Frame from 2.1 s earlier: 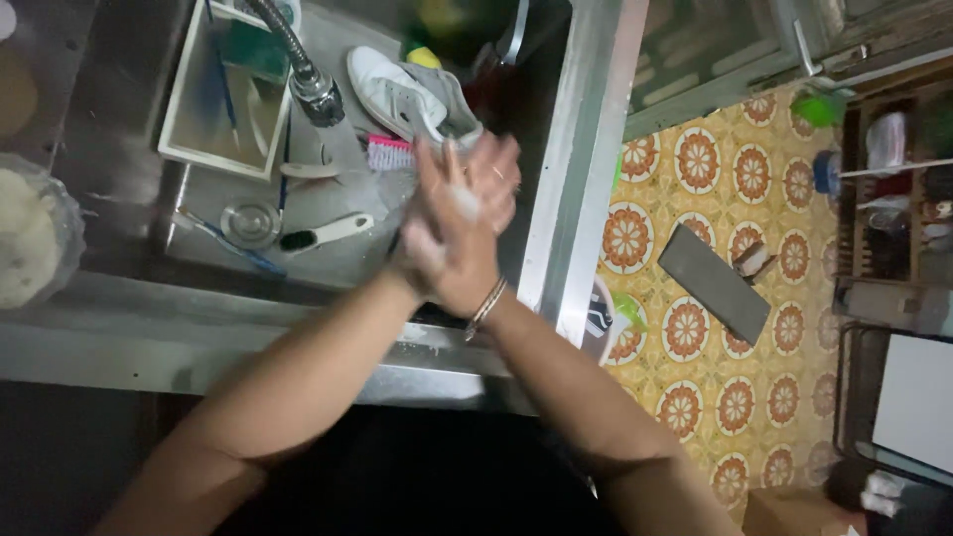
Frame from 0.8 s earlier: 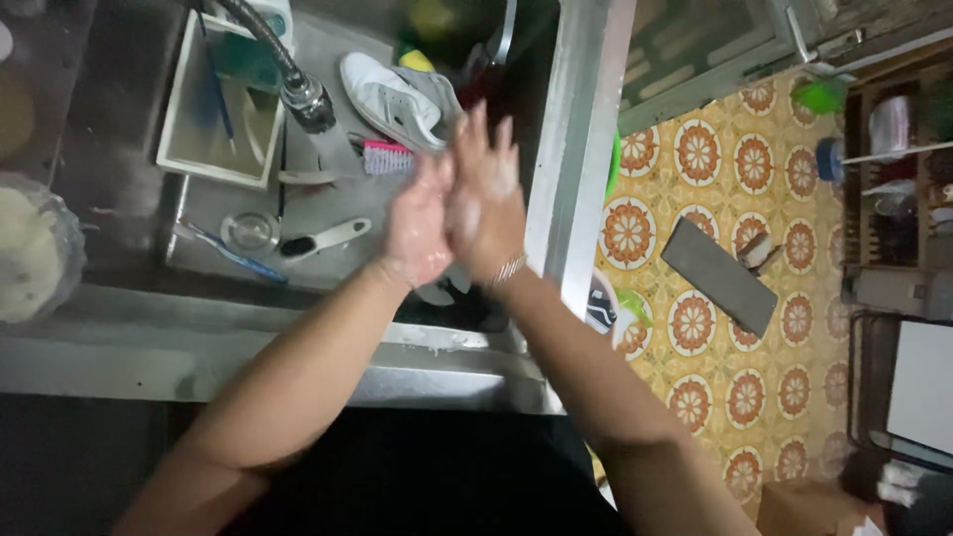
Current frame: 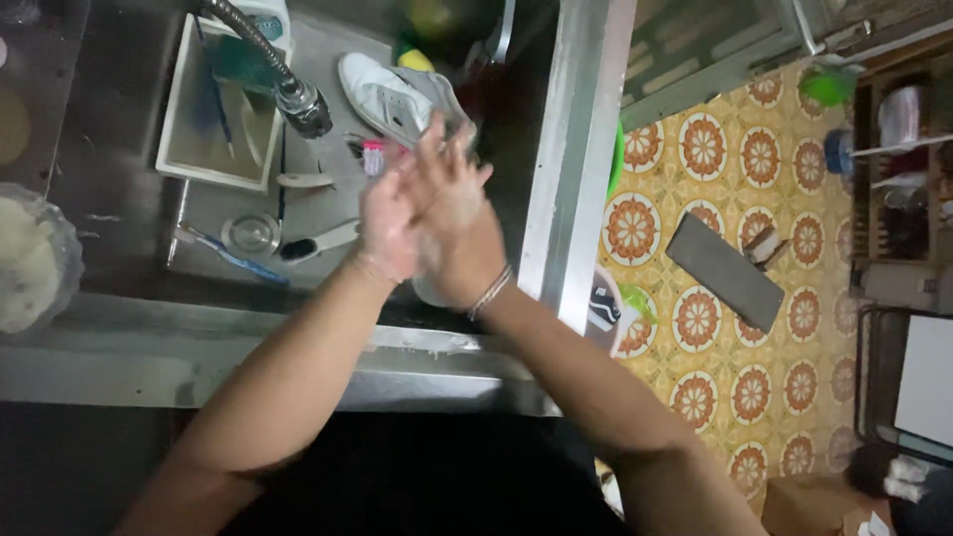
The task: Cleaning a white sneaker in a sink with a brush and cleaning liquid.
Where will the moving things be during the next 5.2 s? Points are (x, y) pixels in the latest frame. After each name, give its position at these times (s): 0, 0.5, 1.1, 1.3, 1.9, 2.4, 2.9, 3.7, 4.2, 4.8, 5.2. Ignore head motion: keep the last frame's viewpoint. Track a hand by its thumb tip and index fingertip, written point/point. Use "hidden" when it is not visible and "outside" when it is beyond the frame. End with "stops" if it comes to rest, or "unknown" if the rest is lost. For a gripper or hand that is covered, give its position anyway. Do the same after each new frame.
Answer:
bunch of white shoelaces: hidden hidden hidden hidden hidden (467, 134) (440, 103) (392, 166) (383, 125) (347, 108) (346, 102)
left hand: (409, 153)/(458, 131) (403, 167)/(472, 144) (392, 148)/(451, 129) (391, 168)/(461, 140) (384, 145)/(409, 140) (227, 91)/(263, 88) (242, 54)/(290, 12) (251, 82)/(282, 18) (256, 72)/(295, 44) (253, 82)/(306, 54) (252, 76)/(301, 37)
right hand: (415, 205)/(420, 136) (384, 218)/(397, 133) (420, 196)/(438, 120) (388, 227)/(394, 142) (398, 187)/(396, 129) (486, 92)/(472, 150) (497, 53)/(428, 12) (390, 127)/(349, 100) (459, 62)/(393, 91) (387, 119)/(383, 27) (374, 143)/(377, 53)

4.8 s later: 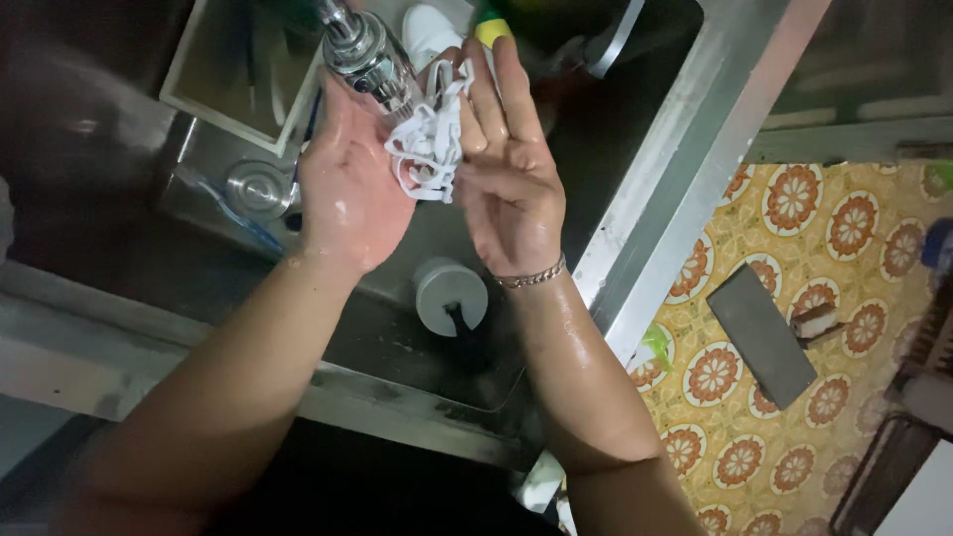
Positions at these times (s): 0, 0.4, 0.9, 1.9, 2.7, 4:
white sneaker: (442, 48) (442, 48) (442, 48) (436, 203) (388, 225) (452, 162)
bunch of white shoelaces: (429, 137) (429, 121) (393, 123) hidden hidden hidden
left hand: (322, 80)/(396, 52) (322, 73)/(396, 30) (368, 97)/(381, 88) (413, 132)/(405, 116) (337, 157)/(357, 159) (379, 155)/(363, 185)
right hand: (476, 170)/(505, 46) (447, 170)/(483, 67) (437, 136)/(439, 94) (410, 259)/(412, 240) (375, 184)/(368, 176) (432, 141)/(451, 115)

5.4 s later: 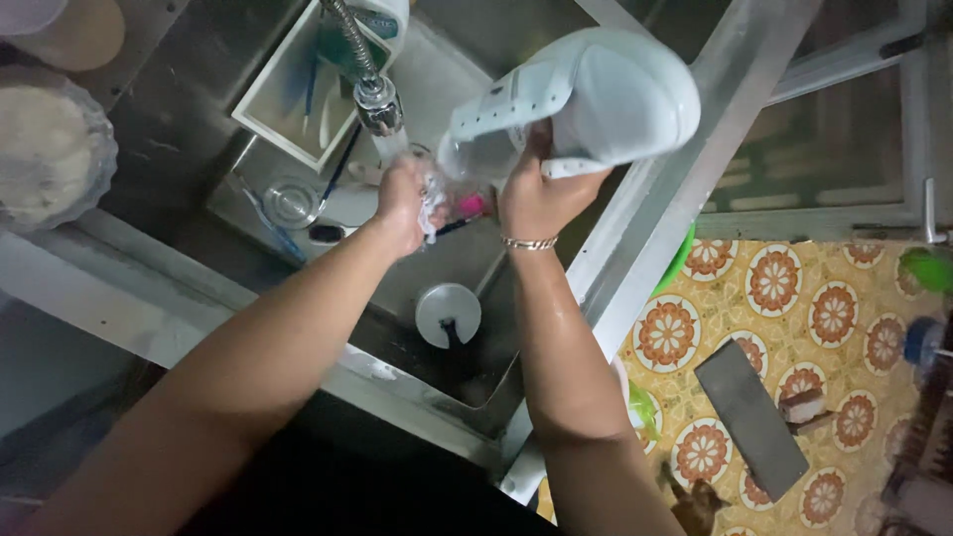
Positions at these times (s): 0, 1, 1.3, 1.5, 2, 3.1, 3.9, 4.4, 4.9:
white sneaker: (573, 107) (487, 157) (454, 230) (443, 324) (404, 358) (408, 366) (404, 228) (399, 237) (405, 215)
bunch of white shoelaces: (430, 201) (397, 209) (414, 214) (429, 247) hidden (405, 339) (397, 218) (402, 208) (401, 200)
left hand: (411, 150)/(442, 176) (432, 219)/(407, 196) (406, 276)/(421, 259) (423, 288)/(431, 271) (414, 417)/(410, 378) (454, 226)/(470, 233) (376, 136)/(407, 131) (390, 136)/(400, 138) (402, 142)/(415, 117)
right hand: (533, 129)/(583, 121) (502, 161)/(500, 161) (480, 238)/(452, 242) (496, 283)/(457, 284) (439, 365)/(412, 365) (444, 330)/(419, 325) (416, 217)/(412, 218) (401, 230)/(423, 210) (396, 222)/(407, 207)

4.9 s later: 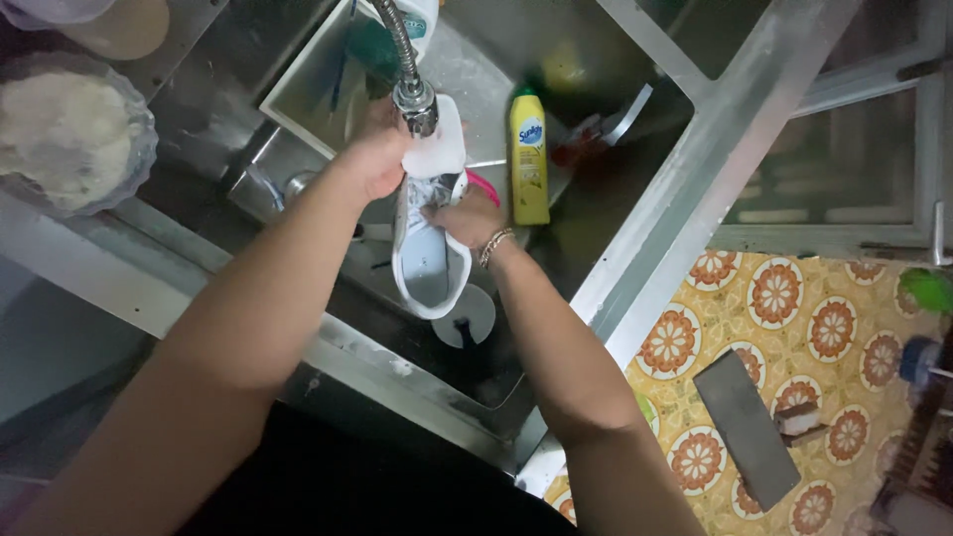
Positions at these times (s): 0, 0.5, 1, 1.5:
white sneaker: (432, 208) (427, 194) (428, 164) (425, 169)
left hand: (435, 134)/(451, 110) (410, 103)/(418, 101) (422, 185)/(418, 138) (424, 170)/(414, 139)
right hand: (422, 215)/(433, 200) (426, 200)/(450, 179) (454, 182)/(454, 158) (433, 170)/(437, 151)

